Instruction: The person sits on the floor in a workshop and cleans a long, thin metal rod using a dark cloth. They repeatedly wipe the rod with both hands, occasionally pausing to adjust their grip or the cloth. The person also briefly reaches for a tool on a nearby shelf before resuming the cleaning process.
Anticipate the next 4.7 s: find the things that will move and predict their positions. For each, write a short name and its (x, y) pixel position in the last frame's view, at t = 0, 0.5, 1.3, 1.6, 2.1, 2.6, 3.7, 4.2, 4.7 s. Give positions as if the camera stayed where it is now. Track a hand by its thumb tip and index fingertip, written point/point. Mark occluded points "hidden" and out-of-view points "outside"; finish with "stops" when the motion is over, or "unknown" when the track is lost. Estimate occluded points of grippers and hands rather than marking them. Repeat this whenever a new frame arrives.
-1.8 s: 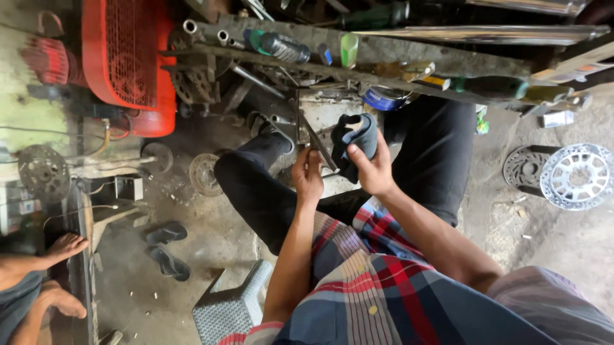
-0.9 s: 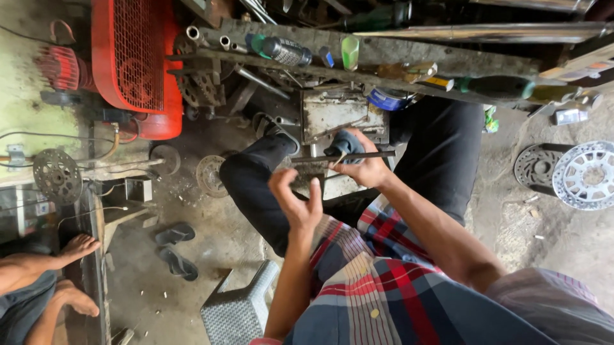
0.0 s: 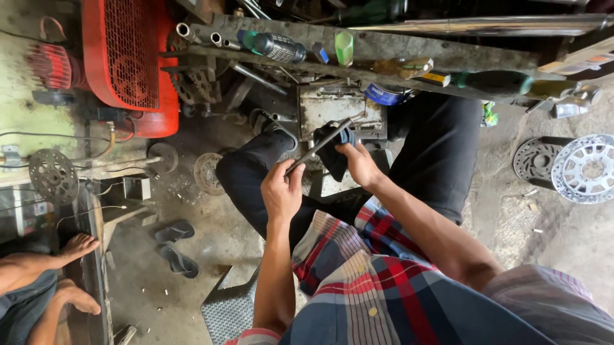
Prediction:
dark blue cloth: (335, 149) (322, 149) (318, 162) (313, 161) (310, 164) (327, 158) (336, 160) (341, 158) (335, 162)
long metal T-handle wrench: (319, 148) (316, 146) (323, 154) (304, 152) (311, 150) (264, 162) (246, 168) (257, 168) (296, 193)
left hand: (302, 164)/(293, 162) (300, 165)/(294, 162) (315, 178)/(305, 185) (306, 180)/(309, 196) (298, 174)/(301, 194) (193, 191)/(210, 197) (191, 178)/(223, 167) (201, 190)/(231, 175) (265, 201)/(301, 188)
right hand: (339, 146)/(334, 149) (329, 176)/(321, 129) (319, 177)/(316, 161) (310, 172)/(313, 157) (309, 175)/(306, 170) (330, 169)/(329, 156) (344, 143)/(326, 160) (356, 135)/(330, 147) (329, 161)/(329, 160)

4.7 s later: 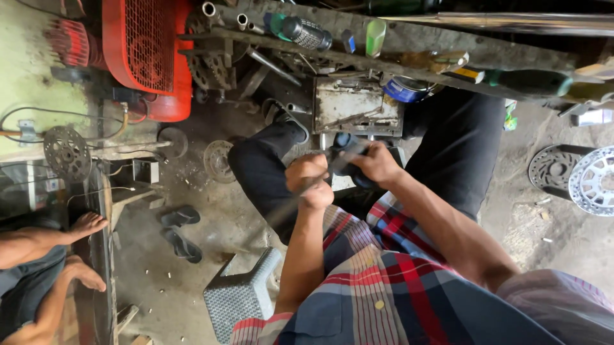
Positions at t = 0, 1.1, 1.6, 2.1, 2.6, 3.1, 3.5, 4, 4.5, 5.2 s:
dark blue cloth: (349, 157) (341, 168) (340, 204) (334, 189) (359, 112) (357, 103) (359, 128) (382, 174) (366, 184) (379, 172)
long metal T-handle wrench: (312, 184) (348, 149) (345, 156) (327, 149) (338, 158) (340, 159) (340, 161) (341, 152) stops
left hand: (281, 189)/(316, 179) (343, 155)/(336, 161) (346, 155)/(340, 164) (333, 152)/(328, 162) (337, 160)/(335, 164) (345, 159)/(335, 167) (347, 155)/(345, 162) (339, 148)/(337, 153) stops
right hand: (344, 156)/(343, 155) (346, 182)/(337, 166) (342, 215)/(335, 200) (339, 205)/(331, 192) (370, 87)/(359, 93) (351, 105)/(364, 101) (369, 100)/(357, 113) (375, 153)/(372, 163) (371, 142)/(350, 165) (369, 158)/(387, 171)

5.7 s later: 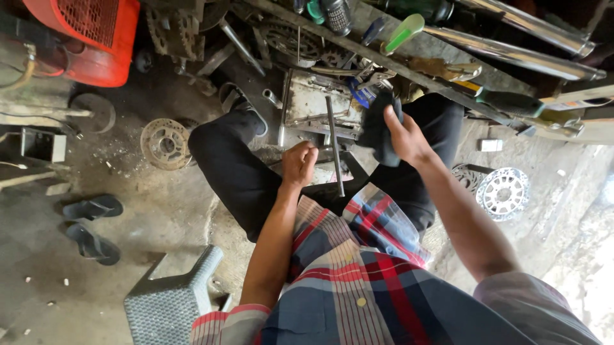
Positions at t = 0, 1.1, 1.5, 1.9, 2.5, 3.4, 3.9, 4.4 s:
dark blue cloth: (380, 128) (337, 168) (364, 122) (322, 137) (324, 137) (318, 162) (312, 171) (314, 146)
long metal T-handle wrench: (315, 149) (316, 137) (309, 137) (306, 140) (346, 129) (292, 139) (312, 172) (240, 80)
left hand: (314, 148)/(313, 155) (307, 149)/(309, 158) (302, 145)/(307, 146) (299, 140)/(308, 142) (316, 163)/(314, 147) (231, 158)/(237, 170) (206, 211)/(211, 223) outside/(28, 235)
right hand: (384, 113)/(390, 133) (336, 180)/(334, 164) (407, 115)/(377, 103) (376, 129)/(327, 123) (340, 134)/(334, 123) (322, 165)/(321, 151) (312, 176)/(303, 165) (313, 143)/(312, 132)

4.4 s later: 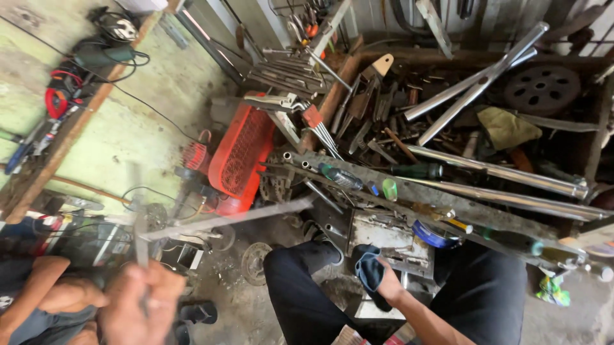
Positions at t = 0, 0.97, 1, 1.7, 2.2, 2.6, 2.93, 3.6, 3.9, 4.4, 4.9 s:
dark blue cloth: (369, 273) (358, 269) (358, 269) (355, 274) (350, 278) (352, 279) (355, 284) (358, 289) (359, 289) (357, 288) (355, 285)
long metal T-handle wrench: (225, 219) (204, 80) (206, 80) (235, 75) (296, 76) (305, 78) (316, 82) (316, 82) (316, 82) (316, 82) hidden
left hand: (137, 271)/(153, 284) (120, 84)/(142, 103) (120, 86)/(142, 103) (169, 28)/(186, 38) (280, 71)/(282, 83) (289, 95)/(275, 114) (280, 106)/(281, 98) (297, 111)/(291, 104) (301, 111)/(290, 97) (283, 99)/(284, 92) (299, 115)/(295, 102)
right hand: (367, 270)/(368, 260) (377, 260)/(359, 256) (382, 261)/(361, 253) (364, 263)/(353, 263) (350, 280)/(350, 266) (361, 267)/(350, 268) (365, 271)/(355, 272) (363, 283)/(360, 272) (359, 287)/(359, 278) (361, 285)/(360, 271) (358, 281)/(355, 272)

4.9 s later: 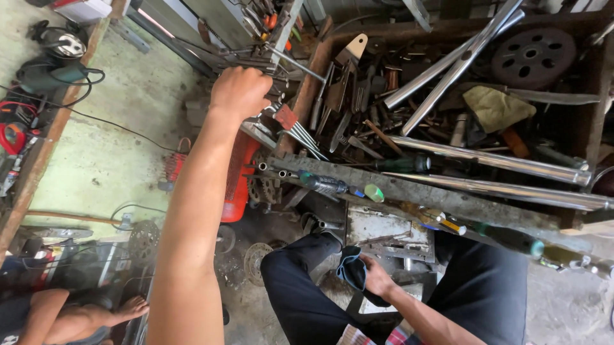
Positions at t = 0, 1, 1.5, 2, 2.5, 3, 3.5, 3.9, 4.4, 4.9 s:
dark blue cloth: (352, 271) (353, 267) (352, 260) (357, 253) (369, 260) (371, 266) (353, 291) (358, 275) (370, 268) (387, 274)
metal T-handle socket wrench: (261, 88) (215, 63) (164, 86) (202, 257) (331, 259) (362, 256) (340, 281) (355, 262) (347, 255) (357, 234)
left hand: (266, 105)/(259, 91) (199, 44)/(205, 29) (181, 131)/(186, 126) (214, 257)/(221, 262) (331, 274)/(334, 276) (352, 281)/(357, 268) (339, 253)/(335, 231) (356, 280)/(349, 279) (330, 256)/(331, 272) (323, 253)/(332, 248)
right hand: (355, 267)/(350, 258) (349, 265)/(348, 257) (348, 251)/(343, 252) (362, 238)/(341, 238) (367, 258)/(362, 243) (365, 259)/(365, 259) (355, 293)/(354, 281) (360, 280)/(358, 270) (374, 274)/(371, 258) (385, 263)/(386, 267)

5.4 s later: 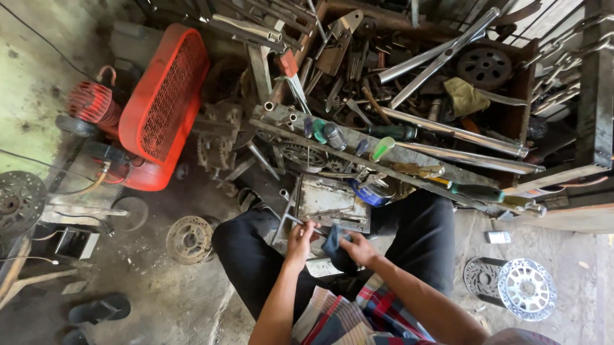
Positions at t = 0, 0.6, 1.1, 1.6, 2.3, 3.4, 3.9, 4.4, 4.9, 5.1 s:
dark blue cloth: (337, 248) (341, 245) (340, 245) (343, 248) (322, 228) (352, 246) (357, 244) (363, 226) (341, 231) (344, 224)
metal T-handle socket wrench: (309, 227) (308, 225) (304, 227) (295, 231) (319, 240) (323, 225) (330, 222) (297, 216) (304, 215) (308, 216)
left hand: (312, 223)/(317, 224) (304, 221)/(307, 220) (291, 221)/(296, 221) (286, 220)/(297, 220) (323, 233)/(324, 233) (319, 229)/(318, 237) (326, 222)/(327, 226) (298, 216)/(303, 220) (301, 217)/(305, 217) (305, 218)/(308, 220)
right hand: (338, 241)/(336, 236) (345, 231)/(339, 233) (347, 241)/(336, 236) (345, 247)/(346, 238) (327, 230)/(324, 221) (342, 218)/(339, 220) (353, 216)/(349, 223) (361, 213)/(368, 206) (352, 214)/(345, 210) (345, 220)/(346, 214)

